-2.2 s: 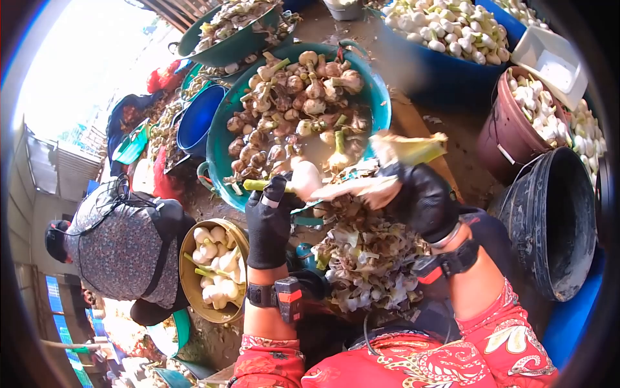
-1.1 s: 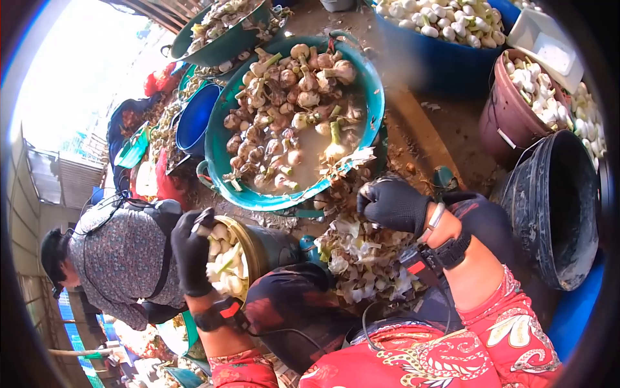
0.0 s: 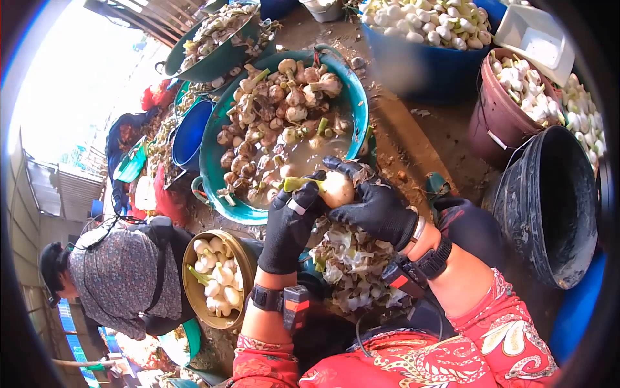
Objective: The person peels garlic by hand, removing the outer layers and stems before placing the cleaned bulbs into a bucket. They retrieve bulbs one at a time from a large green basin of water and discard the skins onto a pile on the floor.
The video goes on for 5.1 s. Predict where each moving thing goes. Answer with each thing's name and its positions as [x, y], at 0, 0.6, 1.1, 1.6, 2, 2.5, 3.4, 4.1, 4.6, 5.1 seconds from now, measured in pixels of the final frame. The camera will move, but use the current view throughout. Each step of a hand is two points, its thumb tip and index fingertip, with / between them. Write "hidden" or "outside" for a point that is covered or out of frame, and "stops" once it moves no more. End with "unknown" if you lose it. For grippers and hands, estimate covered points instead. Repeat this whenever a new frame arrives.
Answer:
garlic bulb with green stem: [334, 189] [335, 193] [344, 199] [305, 198] [315, 201] [192, 276] stops
garlic bulb with green stem: [317, 142] [317, 142] [317, 142] [317, 142] [317, 142] [317, 142] [317, 142] [318, 150] [318, 155] [349, 184]
left hand: [315, 192]/[320, 180] [309, 197]/[314, 192] [308, 204]/[316, 189] [281, 195]/[286, 186] [277, 197]/[287, 190] [282, 210]/[271, 191] [317, 156]/[317, 145] [325, 152]/[327, 140] [322, 155]/[321, 152] [304, 192]/[307, 184]
right hand: [334, 215]/[331, 161] [336, 197]/[333, 167] [347, 176]/[326, 190] [354, 244]/[357, 239] [329, 206]/[329, 201] [372, 147]/[369, 146] [378, 149]/[376, 147] [367, 155]/[365, 156] [363, 160]/[362, 147] [343, 197]/[346, 164]

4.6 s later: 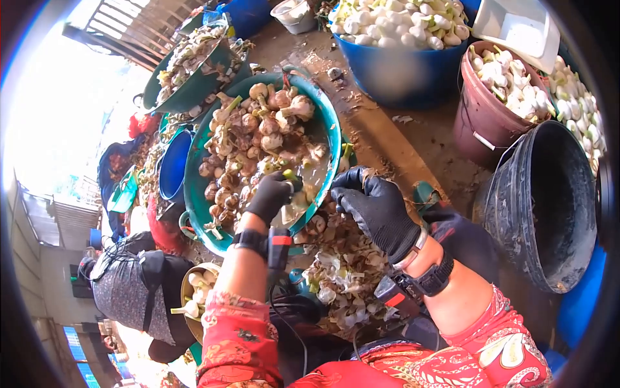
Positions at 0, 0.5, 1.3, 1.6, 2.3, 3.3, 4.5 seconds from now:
garlic bulb with green stem: [294, 186] [319, 226] [310, 225] [317, 217] [318, 215] [314, 241] [289, 242]
left hand: [298, 186]/[298, 182] [277, 238]/[278, 229] [294, 238]/[296, 219] [309, 243]/[310, 235] [265, 231]/[291, 210] [297, 243]/[299, 235] [270, 242]/[276, 230]
right hand: [333, 198]/[333, 182] [317, 236]/[316, 203] [304, 242]/[309, 203] [326, 208]/[315, 210] [327, 211]/[316, 204] [320, 230]/[310, 236] [316, 273]/[312, 248]

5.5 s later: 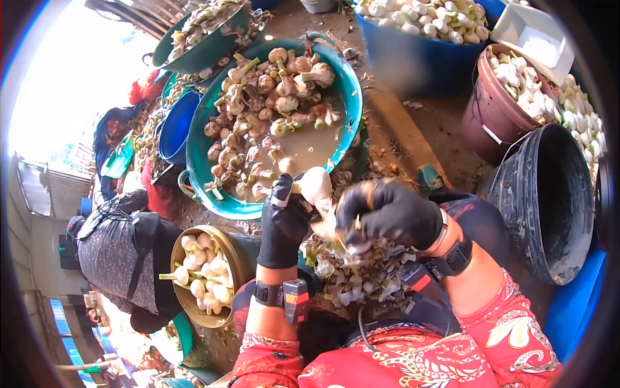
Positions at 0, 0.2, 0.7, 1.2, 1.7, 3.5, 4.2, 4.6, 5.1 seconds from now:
garlic bulb with short stem: [286, 165] [286, 165] [286, 165] [284, 156] [321, 186] [333, 185] [325, 187] [333, 181] [334, 179]
left hand: [286, 177]/[307, 173] [266, 189]/[281, 185] [237, 180]/[238, 177] [276, 149]/[278, 153] [298, 181]/[306, 170] [307, 195]/[312, 178] [298, 186]/[304, 169] [312, 178]/[317, 167] [317, 188]/[319, 171]
right hand: [350, 228]/[347, 223] [362, 237]/[359, 232] [342, 221]/[339, 215] [333, 193]/[331, 175] [316, 208]/[323, 164] [335, 197]/[328, 159] [338, 224]/[328, 198] [330, 204]/[333, 159] [334, 196]/[334, 162]

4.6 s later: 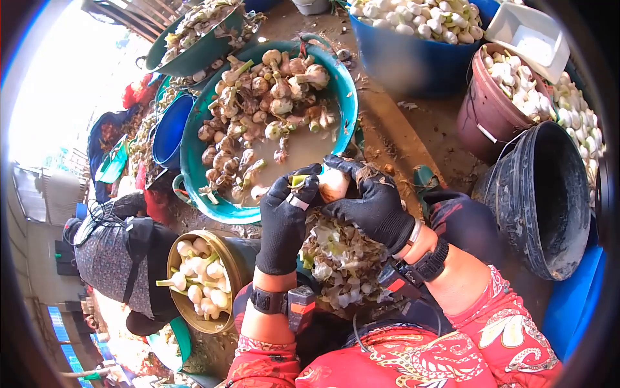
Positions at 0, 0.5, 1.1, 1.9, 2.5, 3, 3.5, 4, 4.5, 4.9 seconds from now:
garlic bulb with short stem: [331, 184] [332, 182] [334, 204] [310, 191] [172, 246] hidden hidden hidden hidden hidden
pale pink garlic bulb: [259, 193] [259, 193] [259, 193] [259, 193] [259, 193] [276, 192] [309, 196] [323, 187] [338, 198] [336, 179]
left hand: [309, 182]/[314, 170] [314, 191]/[317, 174] [307, 207]/[313, 195] [298, 193]/[302, 179] [165, 247]/[165, 237] [268, 195]/[273, 178] [291, 196]/[299, 190] [304, 192]/[312, 189] [306, 200]/[311, 188] [293, 190]/[303, 178]
right hand: [328, 207]/[330, 162] [331, 199]/[331, 164] [345, 186]/[323, 186] [332, 200]/[332, 201] [362, 223]/[357, 214] [342, 214]/[340, 204] [306, 217]/[305, 174] [329, 186]/[322, 168] [345, 183]/[325, 194] [337, 194]/[331, 159]

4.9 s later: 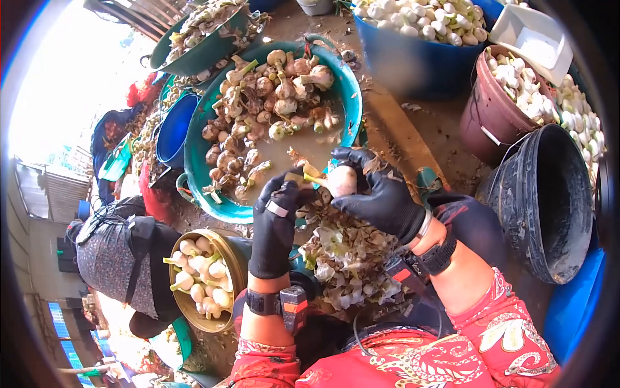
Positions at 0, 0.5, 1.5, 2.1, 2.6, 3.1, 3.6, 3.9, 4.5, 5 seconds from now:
pale pink garlic bulb: [340, 180] [347, 175] [317, 187] hidden hidden hidden hidden hidden hidden hidden
reddish garlic bulb: hidden hidden hidden hidden [312, 158] [323, 188] [329, 194] [334, 218] [336, 180] [339, 175]
left hand: [297, 190]/[307, 179] [318, 199]/[315, 185] [310, 204]/[301, 182] [269, 183]/[268, 166] [296, 163]/[303, 158] [310, 195]/[311, 185] [312, 199]/[317, 192] [322, 206]/[320, 197] [313, 185]/[319, 173] [325, 200]/[316, 169]
right hand: [340, 195]/[335, 160] [342, 182]/[344, 157] [333, 202]/[325, 189] [352, 172]/[345, 167] [339, 180]/[336, 158] [316, 211]/[318, 174] [334, 185]/[326, 184] [338, 191]/[333, 215] [334, 196]/[334, 162] [341, 188]/[334, 164]

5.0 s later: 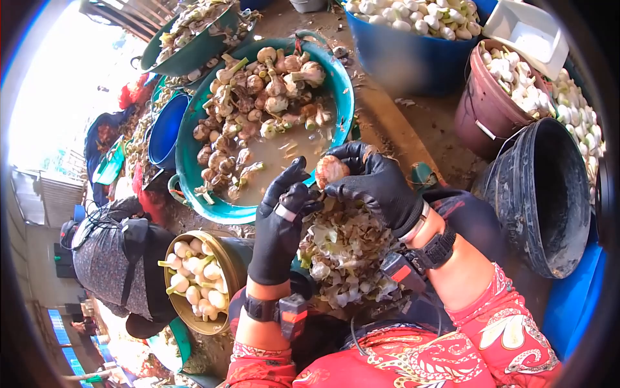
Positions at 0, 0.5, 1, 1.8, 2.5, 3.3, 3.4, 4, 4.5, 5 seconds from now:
reddish garlic bulb: [331, 172] [311, 186] [299, 202] [310, 205] [312, 200] [307, 186] [312, 187] [336, 203] [330, 202] [325, 197]
left hand: [317, 198]/[307, 167] [321, 208]/[308, 167] [312, 226]/[301, 177] [321, 225]/[310, 179] [328, 221]/[310, 173] [303, 200]/[303, 165] [311, 203]/[311, 167] [314, 212]/[342, 197] [340, 228]/[335, 178] [330, 217]/[322, 181]
right hand: [333, 186]/[326, 161] [330, 190]/[326, 178] [347, 170]/[350, 174] [325, 212]/[326, 207] [327, 189]/[319, 188] [330, 190]/[327, 180] [338, 188]/[330, 178] [348, 173]/[344, 174] [345, 168]/[341, 170] [333, 190]/[328, 184]

